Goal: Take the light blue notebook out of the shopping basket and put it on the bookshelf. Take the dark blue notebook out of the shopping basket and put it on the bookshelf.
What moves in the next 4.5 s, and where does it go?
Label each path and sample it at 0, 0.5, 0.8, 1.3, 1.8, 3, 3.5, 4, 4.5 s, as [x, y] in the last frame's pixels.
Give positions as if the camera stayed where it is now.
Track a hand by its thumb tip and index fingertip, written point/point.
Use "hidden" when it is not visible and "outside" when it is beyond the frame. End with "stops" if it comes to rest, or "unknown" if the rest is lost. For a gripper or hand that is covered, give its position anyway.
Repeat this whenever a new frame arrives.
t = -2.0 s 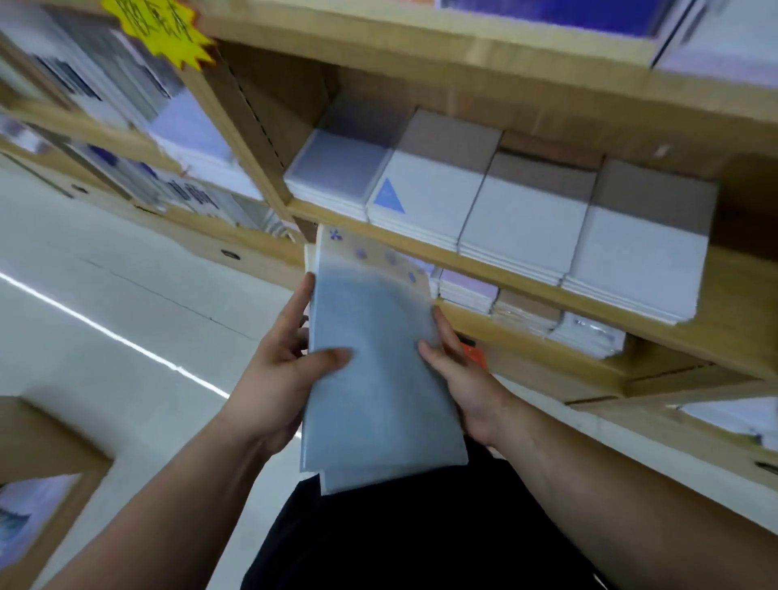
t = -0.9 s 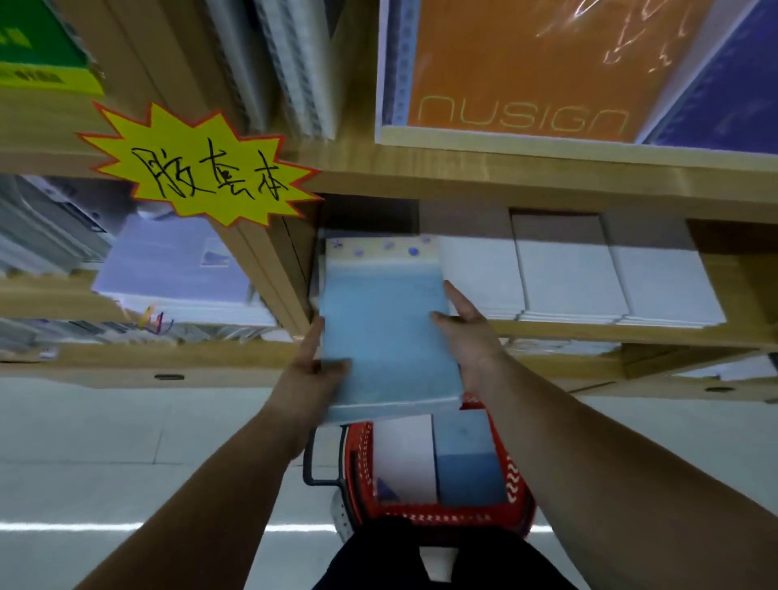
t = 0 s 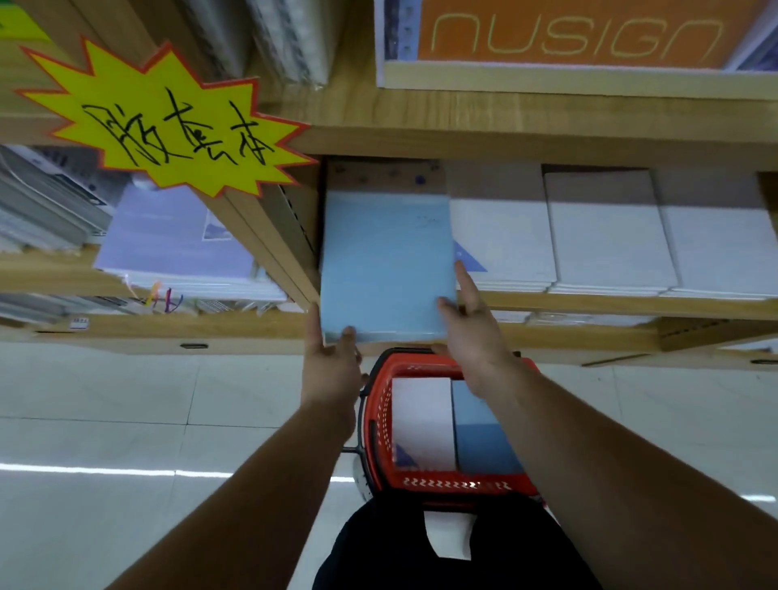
light blue notebook stack: [387, 247] [379, 206] [380, 207] [382, 206] [382, 201] hidden hidden hidden hidden
two-tone dark blue notebook stack: [484, 428] [484, 428] [484, 428] [484, 428] [484, 428] [484, 428] [485, 423] [491, 426] [431, 422]
left hand: [350, 329]/[321, 300] [358, 287]/[346, 283] [383, 324]/[351, 273] [380, 301]/[381, 252] [376, 267]/[394, 208] [482, 451]/[464, 425] [480, 442]/[464, 424] [474, 445]/[473, 420] [412, 444]/[403, 410]
right hand: [442, 300]/[456, 260] [425, 257]/[445, 220] [427, 282]/[446, 257] [430, 274]/[448, 236] [411, 278]/[415, 210] [492, 439]/[501, 417] [495, 431]/[505, 412] [497, 426]/[509, 416] [441, 437]/[448, 420]

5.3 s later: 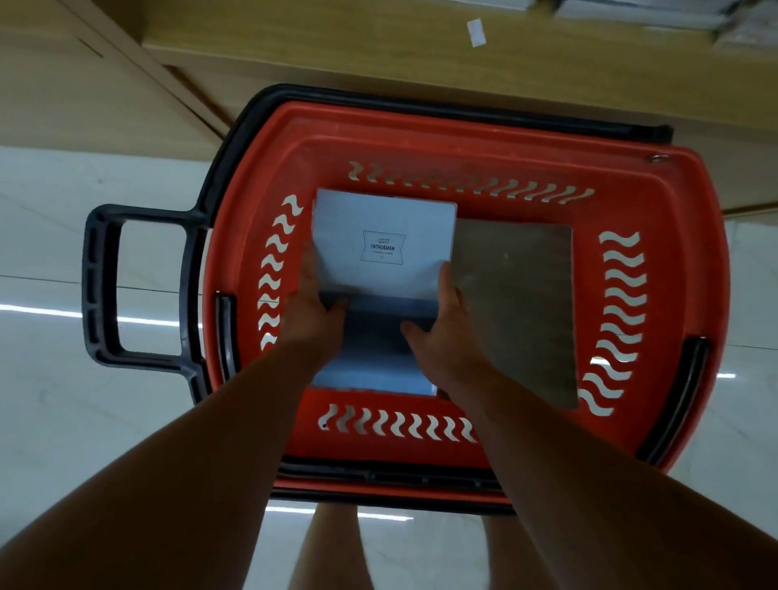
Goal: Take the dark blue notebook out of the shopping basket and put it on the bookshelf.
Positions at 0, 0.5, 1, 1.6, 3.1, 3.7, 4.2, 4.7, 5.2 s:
left hand: [344, 299]/[305, 244] [355, 309]/[326, 219] [436, 410]/[388, 190] unknown
right hand: [402, 324]/[446, 262] [410, 299]/[441, 250] [511, 357]/[509, 288] unknown

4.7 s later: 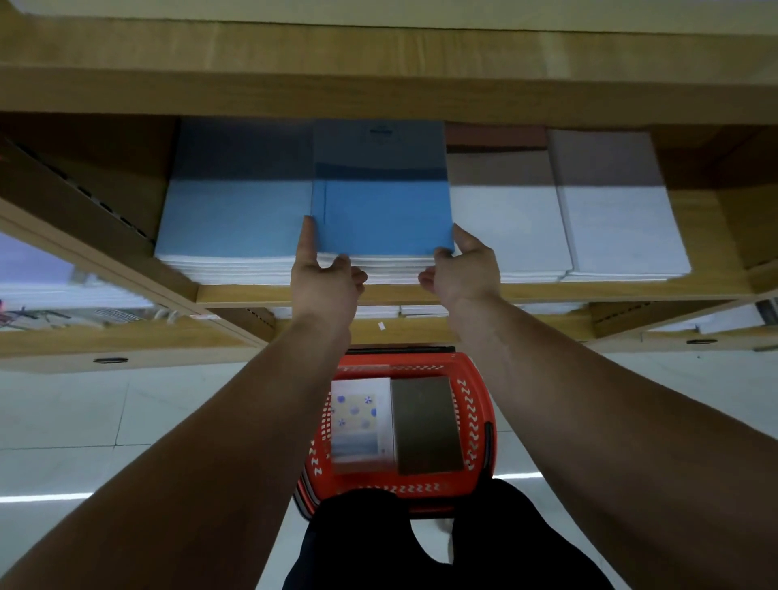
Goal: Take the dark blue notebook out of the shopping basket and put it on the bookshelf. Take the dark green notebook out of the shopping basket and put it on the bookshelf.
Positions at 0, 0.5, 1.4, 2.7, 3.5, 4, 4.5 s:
dark green notebook stack: [427, 425] [427, 425] [427, 425] [422, 419] [413, 416] [364, 419] [366, 417]
left hand: [344, 260]/[319, 228] [332, 270]/[321, 226] [378, 436]/[364, 414] [410, 430]/[392, 409] [402, 424]/[386, 397] [339, 434]/[327, 409] [350, 420]/[329, 401]
right hand: [438, 253]/[452, 225] [434, 248]/[452, 210] [420, 427]/[426, 406] [429, 426]/[447, 397] [426, 415]/[437, 402] [376, 435]/[389, 401] [381, 430]/[394, 398]

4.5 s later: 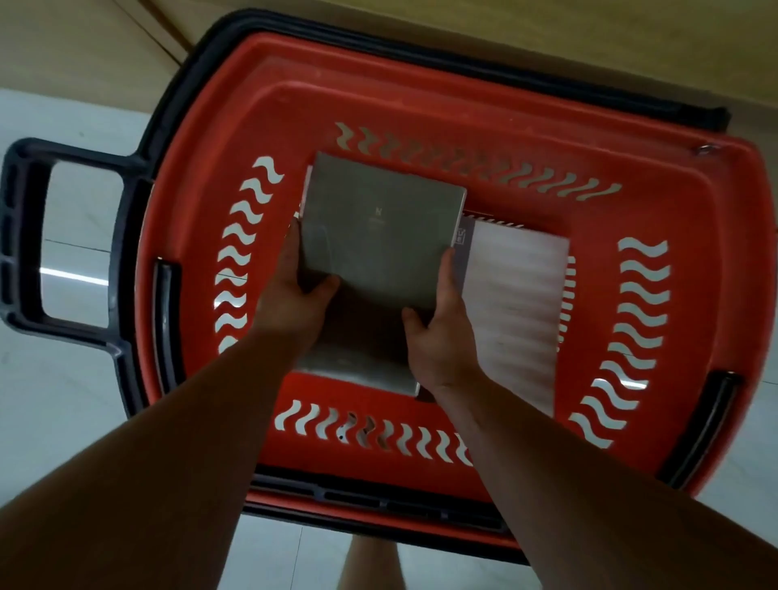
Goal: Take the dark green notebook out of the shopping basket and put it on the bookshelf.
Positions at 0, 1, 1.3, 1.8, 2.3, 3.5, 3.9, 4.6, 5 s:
dark green notebook stack: [377, 275] [378, 273] [378, 272] [386, 271] [434, 322] hidden hidden hidden hidden
left hand: [339, 273]/[296, 217] [330, 286]/[299, 219] [325, 292]/[296, 225] [357, 290]/[304, 204] [395, 336]/[330, 183] unknown
right hand: [404, 309]/[451, 248] [415, 299]/[460, 238] [417, 299]/[461, 237] [421, 299]/[462, 236] [469, 309]/[496, 247] unknown

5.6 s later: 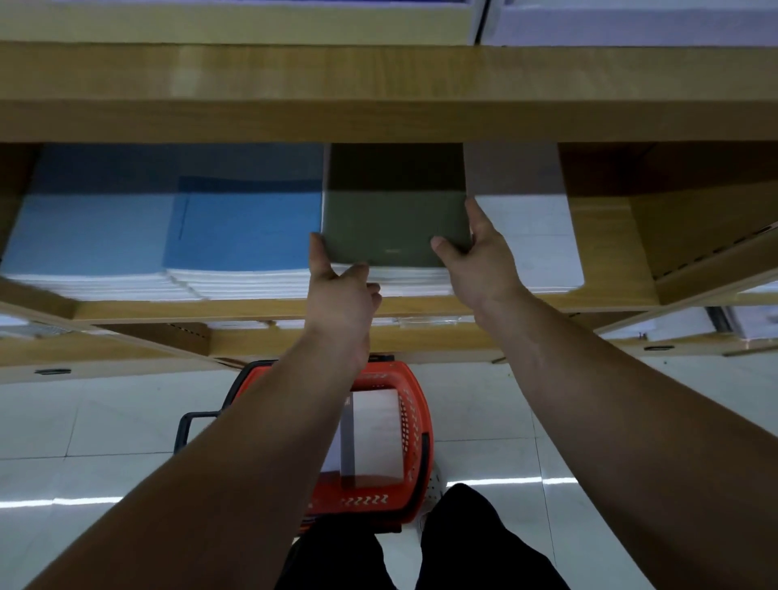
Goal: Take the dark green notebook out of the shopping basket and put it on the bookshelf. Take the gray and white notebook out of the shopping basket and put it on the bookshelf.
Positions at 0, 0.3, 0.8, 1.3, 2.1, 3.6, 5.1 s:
dark green notebook stack: [396, 201] [400, 196] [490, 202] [549, 209] [522, 206] stops
gray and white notebook stack: [373, 437] [373, 437] [373, 437] [373, 437] [373, 437] [370, 433] [310, 427]
left hand: [365, 241]/[339, 251] [347, 285]/[326, 226] [451, 303]/[412, 247] [502, 278]/[504, 228] [468, 294]/[471, 242] [362, 440]/[351, 415] [302, 440]/[277, 416]
right hand: [434, 240]/[461, 197] [441, 240]/[468, 201] [534, 244]/[547, 225] [596, 252]/[600, 217] [565, 277]/[608, 260] [367, 441]/[385, 416] [326, 438]/[341, 412]

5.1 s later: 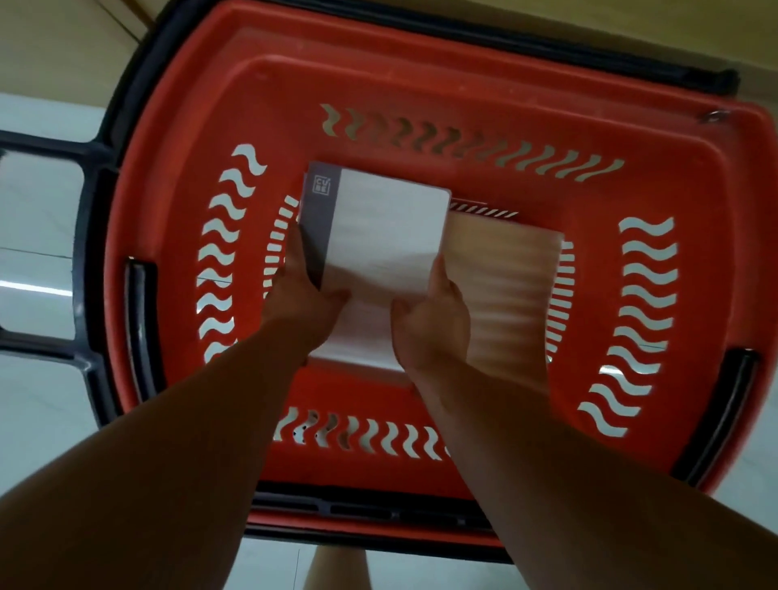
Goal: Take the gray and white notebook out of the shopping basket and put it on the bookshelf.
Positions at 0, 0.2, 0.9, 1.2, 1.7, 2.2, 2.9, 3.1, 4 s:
gray and white notebook stack: [371, 268] [372, 267] [391, 274] [454, 300] hidden hidden hidden hidden hidden
left hand: [347, 292]/[294, 228] [342, 292]/[290, 220] [370, 291]/[334, 182] [433, 317]/[317, 46] unknown
right hand: [403, 297]/[444, 249] [395, 310]/[438, 257] [410, 280]/[429, 260] [508, 268]/[500, 243] unknown

